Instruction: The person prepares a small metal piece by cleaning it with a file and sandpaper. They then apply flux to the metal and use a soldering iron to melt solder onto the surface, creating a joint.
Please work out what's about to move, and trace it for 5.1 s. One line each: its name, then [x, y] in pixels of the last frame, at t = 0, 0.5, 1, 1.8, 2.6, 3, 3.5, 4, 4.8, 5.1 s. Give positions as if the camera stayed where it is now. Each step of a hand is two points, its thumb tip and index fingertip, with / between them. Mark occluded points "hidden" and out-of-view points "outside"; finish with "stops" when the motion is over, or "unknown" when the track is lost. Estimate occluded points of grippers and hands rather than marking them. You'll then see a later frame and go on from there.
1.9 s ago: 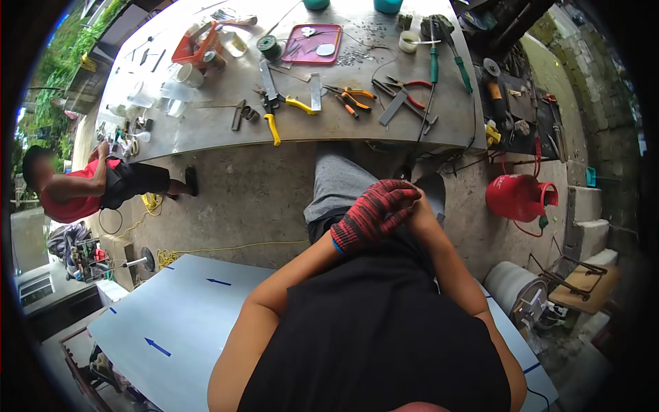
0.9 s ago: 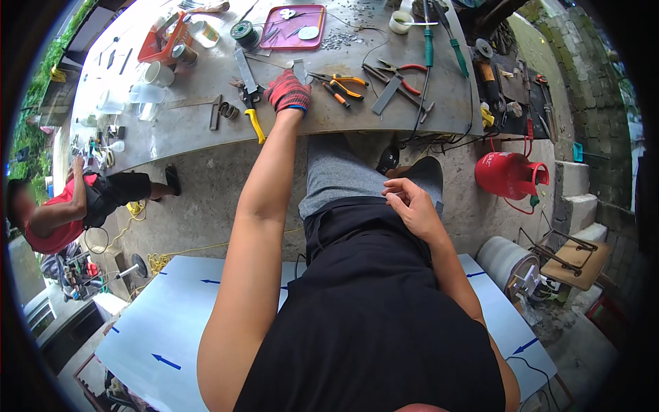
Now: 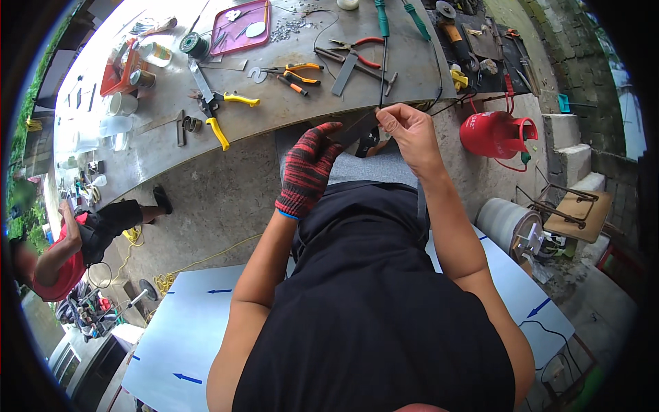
flat metal strip with bent end: [355, 130] [337, 132] [302, 131] [257, 140] [232, 151] [227, 146] [228, 150] [291, 134] [336, 146] [344, 146]
flat metal strip with bent end: [344, 74] [344, 74] [344, 74] [316, 82] [238, 86] stops
S-shaped metal letter: [257, 74] [257, 74] [257, 74] [257, 74] [257, 74] [255, 72] [251, 72] [353, 85] [346, 86] [346, 86]
left hand: [339, 149]/[336, 125] [334, 146]/[337, 135] [310, 139]/[310, 128] [270, 145]/[270, 134] [250, 157]/[249, 146] [246, 155]/[246, 145] [249, 154]/[242, 140] [303, 139]/[304, 124] [340, 151]/[343, 144] [348, 151]/[349, 145]
right hand: [378, 113]/[376, 113] [421, 111]/[412, 106] [354, 95]/[359, 97] [308, 67]/[322, 68] [276, 71]/[279, 57] [264, 77]/[265, 64] [254, 68]/[257, 58] [361, 80]/[367, 79] [359, 126]/[360, 133] [363, 132]/[363, 138]

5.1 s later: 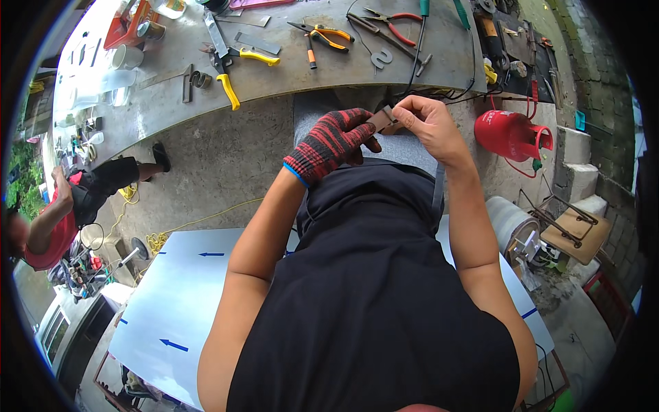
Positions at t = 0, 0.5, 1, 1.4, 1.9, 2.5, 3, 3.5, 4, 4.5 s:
flat metal strip with bent end: [377, 123] [367, 101] [368, 104] [334, 103] [326, 102] [348, 91] [358, 106] [355, 102] [346, 124] [341, 120]
S-shaped metal letter: [382, 59] [382, 59] [382, 59] [382, 59] [382, 58] [384, 89] [391, 104] [393, 97] [392, 102] [392, 103]
left hand: [375, 127]/[374, 120] [351, 118]/[363, 93] [353, 117]/[365, 93] [338, 116]/[347, 103] [333, 110]/[342, 98] [351, 102]/[362, 91] [361, 117]/[373, 102] [359, 115]/[369, 99] [349, 108]/[365, 98] [336, 98]/[355, 91]
right hand: [394, 110]/[392, 116] [405, 99]/[398, 104] [403, 101]/[397, 102] [388, 61]/[397, 52] [379, 60]/[394, 48] [386, 86]/[389, 75] [397, 98]/[392, 82] [400, 98]/[398, 77] [400, 99]/[397, 84] [401, 100]/[397, 86]

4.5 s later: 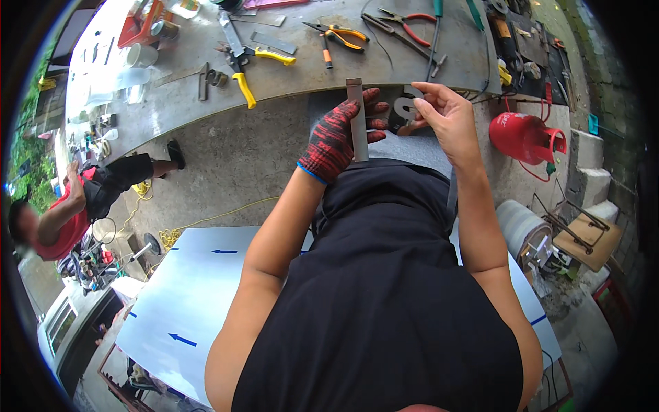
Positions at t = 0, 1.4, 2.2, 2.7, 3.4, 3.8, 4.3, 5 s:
flat metal strip with bent end: [357, 119] [339, 41] [370, 46] [381, 63] [383, 69] [378, 68] [333, 63] [287, 36]
flat metal strip with bent end: [274, 42] [274, 42] [318, 49] [351, 60] [364, 70] [359, 72] [312, 74] [271, 43]
S-shaped metal letter: [408, 103] [362, 43] [400, 55] [415, 73] [416, 79] [411, 78] [362, 66] [395, 68]
left hand: [352, 98]/[371, 90] [262, 36]/[242, 34] [295, 22]/[297, 15] [354, 37]/[343, 10] [370, 45]/[358, 12] [364, 45]/[352, 12] [314, 47]/[301, 26] [261, 21]/[244, 14]
right hand: [416, 100]/[412, 87] [341, 43]/[344, 47] [377, 53]/[379, 56] [388, 72]/[386, 74] [390, 79]/[388, 78] [385, 76]/[382, 75] [337, 67]/[339, 67] [397, 75]/[391, 46]

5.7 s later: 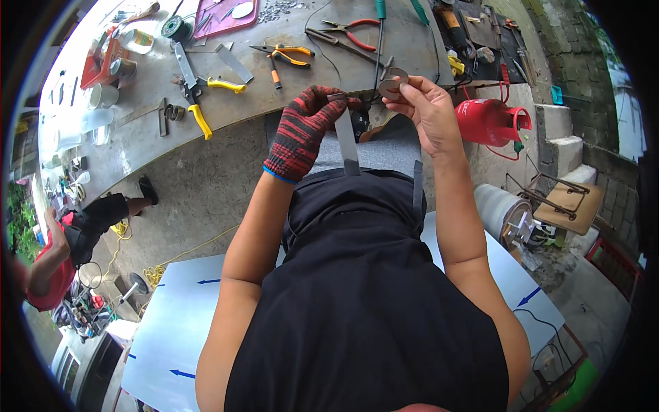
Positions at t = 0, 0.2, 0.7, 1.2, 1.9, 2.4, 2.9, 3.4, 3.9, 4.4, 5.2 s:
flat metal strip with bent end: [346, 136] [345, 137] [348, 137] [352, 130] [355, 145] [350, 144] [344, 138] [346, 137] [348, 138] [349, 139] [348, 108]
S-shaped metal letter: [393, 83] [408, 85] [406, 88] [389, 89] [497, 128] [477, 125] [378, 99] [366, 109] [364, 118] [363, 120] [374, 116]
left hand: [340, 102]/[342, 95] [339, 99]/[342, 96] [344, 113]/[342, 91] [351, 112]/[347, 78] [359, 126]/[359, 95] [351, 126]/[351, 94] [340, 119]/[339, 95] [346, 118]/[343, 94] [350, 118]/[345, 96] [350, 120]/[345, 97] [344, 120]/[341, 95]
right hand: [402, 86]/[395, 79] [416, 81]/[409, 81] [414, 87]/[417, 88] [400, 98]/[403, 95] [477, 111]/[475, 110] [464, 111]/[465, 97] [394, 96]/[396, 88] [378, 105]/[376, 91] [370, 116]/[367, 100] [367, 117]/[366, 103] [383, 107]/[383, 100]

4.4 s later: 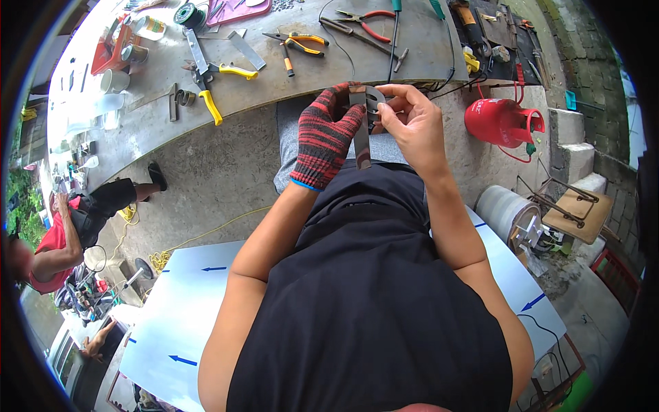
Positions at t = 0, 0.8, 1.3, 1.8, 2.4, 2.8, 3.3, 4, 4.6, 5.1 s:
flat metal strip with bent end: [360, 128] [360, 97] [364, 108] [364, 113] [370, 115] [317, 104] [303, 96] [296, 95] [313, 93] [319, 105]
S-shaped metal letter: [375, 106] [387, 102] [376, 109] [375, 108] [377, 109] [370, 76] [349, 62] stops
red-handled pliers: [366, 21] [366, 21] [366, 21] [366, 21] [366, 21] [366, 21] [364, 21] [368, 9] [349, 120] [360, 128]
left hand: [362, 108]/[357, 86] [355, 108]/[353, 83] [360, 116]/[357, 103] [362, 128]/[355, 117] [366, 126]/[363, 117] [317, 112]/[319, 105] [292, 111]/[298, 90] [296, 107]/[296, 90] [302, 101]/[314, 86] [317, 114]/[331, 101]
right hand: [379, 107]/[379, 92] [396, 97]/[396, 90] [379, 111]/[379, 103] [380, 112]/[384, 106] [382, 110]/[387, 105] [373, 62]/[374, 61] [372, 33]/[374, 13] [368, 17]/[369, 5] [383, 107]/[353, 138] [386, 113]/[364, 146]

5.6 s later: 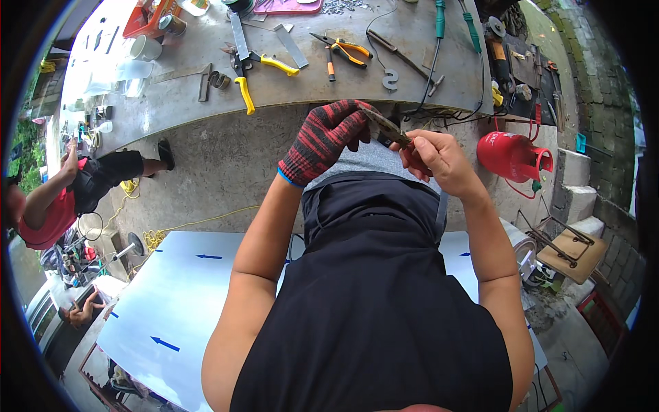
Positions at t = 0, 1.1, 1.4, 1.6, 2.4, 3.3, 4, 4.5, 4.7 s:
flat metal strip with bent end: [364, 111] [362, 95] [365, 102] [365, 105] [359, 113] [284, 116] [245, 144] [249, 173] [248, 178]
red-handled pliers: [403, 141] [389, 135] [394, 142] [396, 144] [392, 152] [394, 43] stops
orange-handled needle-nose pliers: [345, 46] [345, 46] [345, 46] [345, 46] [345, 46] [345, 46] [342, 46] [225, 88] [191, 87]
left hand: [362, 115]/[373, 113] [364, 120]/[355, 86] [360, 125]/[359, 89] [360, 130]/[361, 95] [366, 130]/[360, 108] [289, 123]/[282, 113] [247, 145]/[248, 137] [230, 156]/[237, 147] [228, 161]/[235, 152]
right hand: [415, 137]/[395, 150] [394, 152]/[379, 142] [400, 150]/[381, 149] [405, 150]/[384, 153] [404, 152]/[382, 164] [390, 52]/[402, 35] [351, 58]/[357, 38] [236, 79]/[236, 74] [199, 77]/[201, 73]

